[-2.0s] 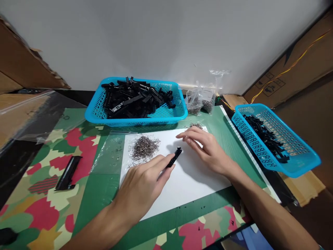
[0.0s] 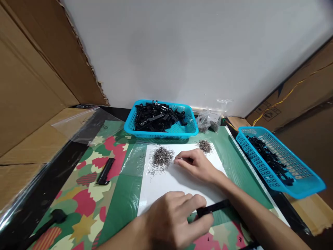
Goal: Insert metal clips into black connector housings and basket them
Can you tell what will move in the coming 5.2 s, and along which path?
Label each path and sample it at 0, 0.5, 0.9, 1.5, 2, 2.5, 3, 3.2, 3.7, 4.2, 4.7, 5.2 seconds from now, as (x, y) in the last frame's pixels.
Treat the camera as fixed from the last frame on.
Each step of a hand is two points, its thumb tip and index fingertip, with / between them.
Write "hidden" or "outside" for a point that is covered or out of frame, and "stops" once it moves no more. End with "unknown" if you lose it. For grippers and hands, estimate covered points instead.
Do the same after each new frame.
black connector housing: (213, 208) (203, 191) (167, 145) (171, 147) (183, 152) (186, 156) (183, 152) (183, 154) (184, 153) (186, 157) (193, 161) (191, 159)
thin metal rod tool: hidden hidden hidden (180, 176) (197, 165) (199, 164) hidden hidden hidden hidden (216, 189) (212, 185)
small metal pin: hidden hidden hidden hidden (190, 165) (189, 167) (187, 163) (187, 164) (189, 162) (192, 165) (192, 173) (191, 171)
left hand: (203, 216)/(209, 218) (193, 201)/(204, 200) (169, 155)/(174, 155) (174, 157)/(178, 157) (184, 163)/(187, 164) (188, 168)/(191, 169) (184, 161)/(186, 166) (186, 165)/(187, 168) (183, 165)/(190, 163) (179, 169)/(182, 162) (185, 175)/(188, 174) (177, 173)/(187, 171)
right hand: (175, 161)/(174, 168) (179, 181)/(172, 181) (180, 176)/(180, 172) (183, 182)/(182, 182) (193, 167)/(192, 167) (190, 167)/(192, 168) (189, 166)/(189, 166) (189, 164)/(189, 166) (191, 163)/(191, 164) (195, 167)/(194, 168) (196, 178)/(192, 175) (196, 173)/(191, 175)

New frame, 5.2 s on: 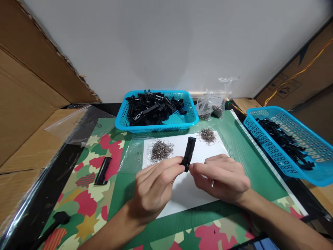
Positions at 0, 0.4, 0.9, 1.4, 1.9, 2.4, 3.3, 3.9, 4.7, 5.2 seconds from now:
black connector housing: (188, 153) (189, 154) (188, 151) (189, 153) (186, 156) (190, 160) (187, 167) (185, 163) hidden hidden
thin metal rod tool: (213, 183) (215, 189) (214, 179) (205, 170) (201, 158) (198, 155) (192, 150) (192, 149) (253, 127) (288, 115)
left hand: (174, 170)/(184, 168) (174, 171)/(184, 170) (176, 166)/(182, 164) (183, 165)/(185, 157) (180, 162)/(181, 157) (181, 166)/(183, 163) (184, 170)/(186, 169) (182, 167)/(184, 165) unknown
right hand: (195, 170)/(188, 174) (196, 174)/(187, 171) (197, 164)/(190, 162) (204, 156)/(190, 159) (196, 157)/(187, 150) (196, 147)/(187, 147) (184, 157)/(187, 163) (187, 153)/(185, 158) (250, 104)/(248, 111) (267, 109)/(267, 118)

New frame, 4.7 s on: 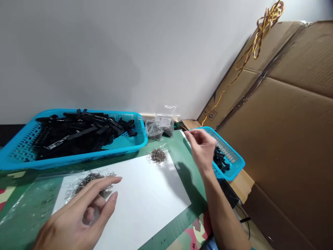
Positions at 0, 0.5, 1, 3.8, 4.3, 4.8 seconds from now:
thin metal rod tool: (191, 150) (211, 138) hidden hidden hidden hidden
right hand: (185, 133)/(186, 137) (200, 135)/(202, 141) (122, 136)/(121, 131) unknown

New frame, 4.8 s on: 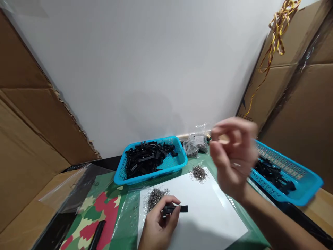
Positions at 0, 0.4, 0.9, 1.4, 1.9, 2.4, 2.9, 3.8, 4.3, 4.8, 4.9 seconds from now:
black connector housing: (176, 209) (180, 207) (181, 208) (183, 209) (184, 210) (183, 207) (183, 210) (184, 207) (184, 209) (182, 202) (182, 202)
thin metal rod tool: hidden hidden hidden hidden hidden (210, 173) (207, 177) (200, 187) stops
small metal clip: hidden hidden hidden hidden (202, 178) (199, 179) (198, 180) (191, 195) (187, 192) (189, 190) (189, 187)
left hand: (179, 202)/(179, 204) (188, 208)/(184, 209) unknown
right hand: (214, 144)/(229, 121) (204, 170)/(206, 174) (205, 178)/(209, 178) (206, 174)/(210, 174) (200, 179)/(202, 177) (199, 182)/(200, 178) (198, 181)/(198, 182) (192, 198)/(190, 188) (191, 192)/(187, 193) (191, 190)/(190, 191) (191, 188)/(190, 188)

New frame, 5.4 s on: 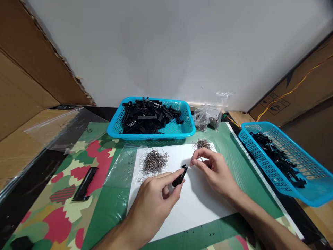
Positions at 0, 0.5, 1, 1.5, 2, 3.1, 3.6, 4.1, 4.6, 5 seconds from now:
black connector housing: (178, 178) (179, 178) (182, 179) (184, 180) (186, 183) stops
small metal clip: (190, 164) (187, 165) (188, 166) (188, 167) (188, 169) (192, 165) (188, 168) (188, 169) (189, 172) hidden
left hand: (182, 182)/(184, 169) (180, 184)/(184, 170) (181, 186)/(185, 171) (183, 189)/(185, 175) (180, 193)/(185, 175) (180, 193)/(184, 175) (183, 192)/(184, 175) (184, 192)/(185, 175) (184, 192)/(185, 178) (183, 191)/(186, 183)
right hand: (191, 159)/(191, 163) (190, 164)/(189, 167) (189, 166)/(189, 168) (189, 168)/(189, 170) (192, 170)/(192, 173) (191, 166)/(194, 169) (190, 170)/(190, 173) (190, 172)/(191, 175) (190, 173)/(194, 177) (191, 169)/(194, 178)

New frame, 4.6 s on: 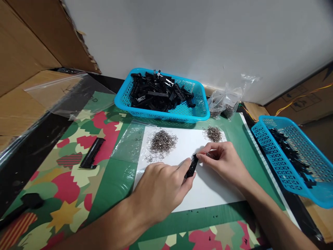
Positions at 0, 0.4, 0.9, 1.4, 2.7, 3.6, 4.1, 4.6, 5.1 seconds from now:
left hand: (189, 174)/(190, 161) (188, 173)/(192, 165) (183, 170)/(185, 175) (185, 169)/(185, 176) (177, 172)/(182, 178) (179, 175)/(182, 181) (178, 176)/(183, 180) (179, 174)/(183, 179) (184, 172)/(183, 173)
right hand: (198, 156)/(200, 161) (199, 152)/(201, 162) (212, 140)/(204, 142) (205, 151)/(198, 150) (205, 160)/(205, 163) (203, 159)/(205, 163) (202, 159)/(205, 163) (204, 160)/(202, 161) (204, 163)/(202, 162)

